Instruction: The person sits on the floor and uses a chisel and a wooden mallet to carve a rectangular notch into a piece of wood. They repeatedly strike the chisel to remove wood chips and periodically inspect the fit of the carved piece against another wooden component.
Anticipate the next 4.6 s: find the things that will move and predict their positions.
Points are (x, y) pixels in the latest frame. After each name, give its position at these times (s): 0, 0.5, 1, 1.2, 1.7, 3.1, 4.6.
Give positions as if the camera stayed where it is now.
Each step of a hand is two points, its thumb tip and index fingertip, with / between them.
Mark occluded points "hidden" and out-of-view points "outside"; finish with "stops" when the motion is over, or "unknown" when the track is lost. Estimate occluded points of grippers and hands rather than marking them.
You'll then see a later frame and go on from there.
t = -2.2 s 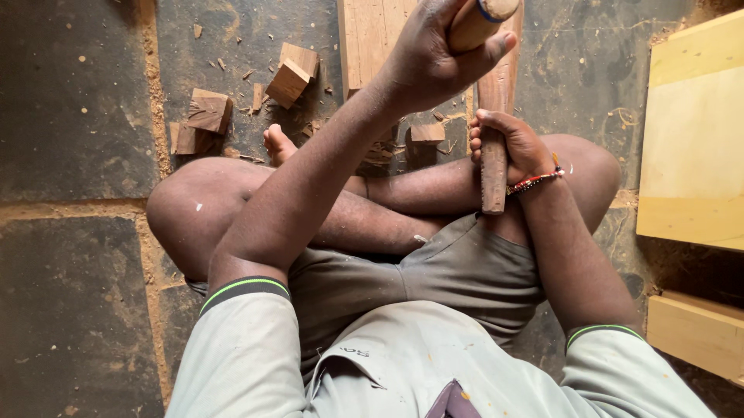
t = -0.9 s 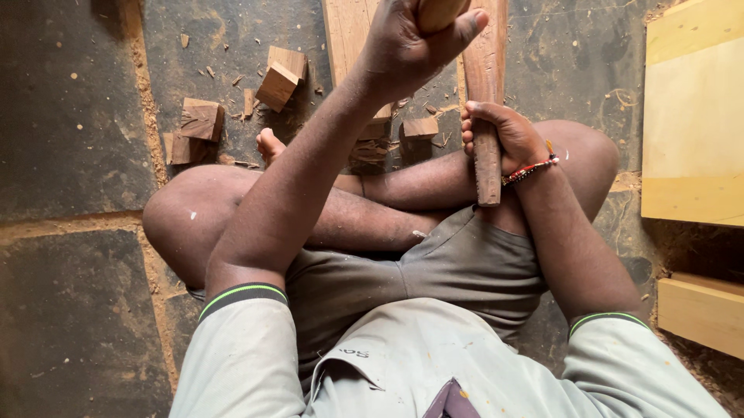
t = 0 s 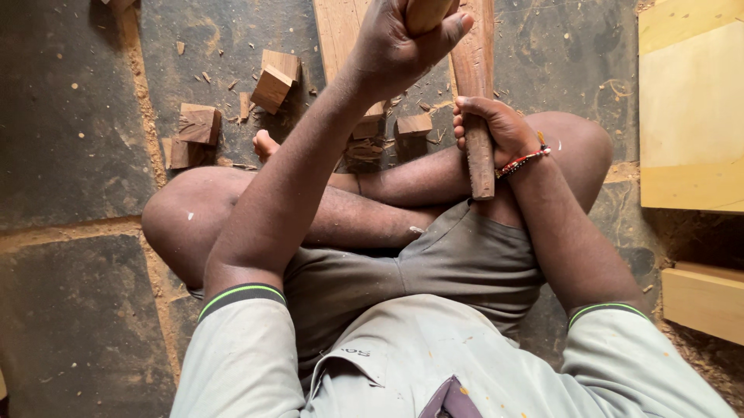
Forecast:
wooden-handled chisel: (425, 15) (447, 10) (442, 26) (446, 10) (452, 12) outside (432, 20)
club-shaped wooden mallet: (474, 77) (605, 65) (525, 10) (729, 31) (710, 28) (573, 111) (566, 87)
left hand: (462, 20)/(437, 32) (486, 25)/(474, 8) (474, 26)/(468, 18) (470, 27)/(463, 22) (470, 29)/(474, 6) (444, 7)/(430, 4) (464, 12)/(439, 45)
right hand: (465, 98)/(463, 109) (567, 65)/(581, 61) (619, 46)/(645, 42) (658, 29)/(683, 28) (670, 18)/(692, 9) (562, 127)/(550, 125) (557, 119)/(538, 120)

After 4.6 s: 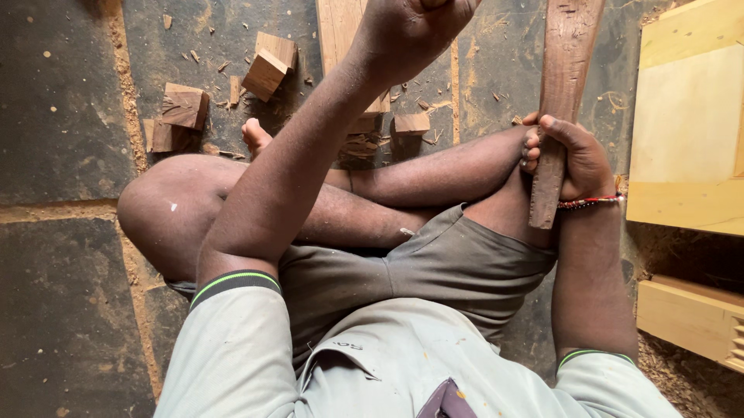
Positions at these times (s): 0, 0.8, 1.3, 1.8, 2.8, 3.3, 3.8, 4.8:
wooden-handled chisel: (432, 5) (461, 11) (451, 6) (500, 44) (410, 23) (415, 12) outside outside
club-shaped wooden mallet: (563, 87) (603, 92) (647, 80) (587, 98) (561, 104) (559, 100) (558, 76) (552, 70)
left hand: outside/(438, 33) (481, 8)/(440, 35) (467, 7)/(444, 28) (503, 57)/(521, 22) (430, 49)/(404, 47) (425, 21)/(417, 31) (418, 6)/(424, 3) outside
right hand: (551, 120)/(531, 119) (558, 116)/(589, 93) (593, 121)/(664, 70) (543, 149)/(571, 114) (539, 139)/(541, 131) (533, 127)/(536, 119) (531, 137)/(534, 130) (527, 140)/(530, 127)

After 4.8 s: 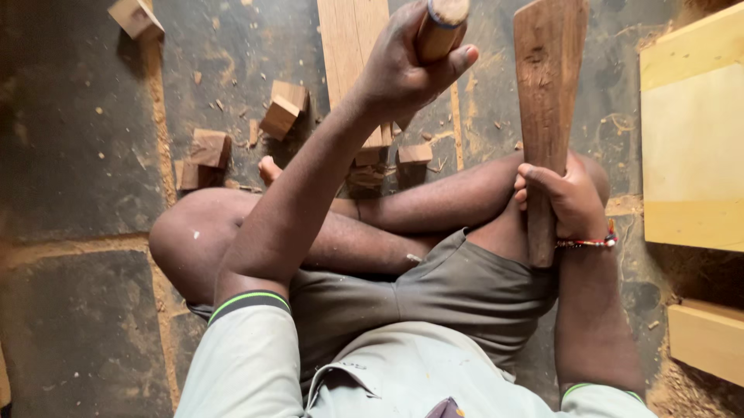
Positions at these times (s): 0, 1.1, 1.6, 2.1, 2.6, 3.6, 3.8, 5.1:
wooden-handled chisel: (437, 33) (447, 69) hidden hidden hidden outside outside (463, 17)
club-shaped wooden mallet: (546, 116) (544, 142) (544, 140) (542, 140) (539, 123) (542, 114) (541, 117) (533, 122)
left hand: (475, 54)/(456, 39) (476, 62)/(452, 87) (475, 61)/(460, 80) unknown
right hand: (529, 180)/(532, 168) (525, 174)/(531, 161) (526, 173)/(532, 161) (524, 169)/(531, 157) (524, 175)/(526, 161) (519, 155)/(526, 146) (519, 155)/(527, 146) (525, 157)/(530, 155)

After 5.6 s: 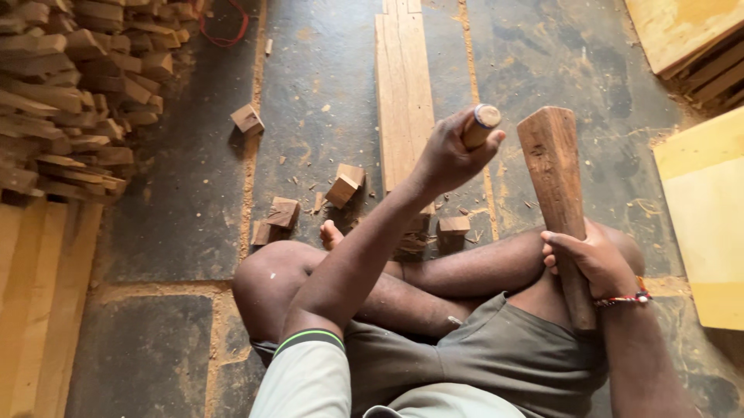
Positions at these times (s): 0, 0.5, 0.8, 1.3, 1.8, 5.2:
wooden-handled chisel: (479, 128) (457, 124) (463, 144) (461, 149) hidden hidden
club-shaped wooden mallet: (560, 203) (551, 192) (553, 206) (552, 208) (552, 209) (590, 194)
left hand: (501, 134)/(495, 133) (484, 122)/(472, 114) (485, 138)/(465, 159) (485, 143)/(469, 160) (486, 145)/(478, 158) unknown
right hand: (541, 226)/(548, 220) (543, 234)/(550, 224) (540, 233)/(546, 223) (540, 237)/(547, 225) (542, 237)/(547, 226) (587, 209)/(604, 185)

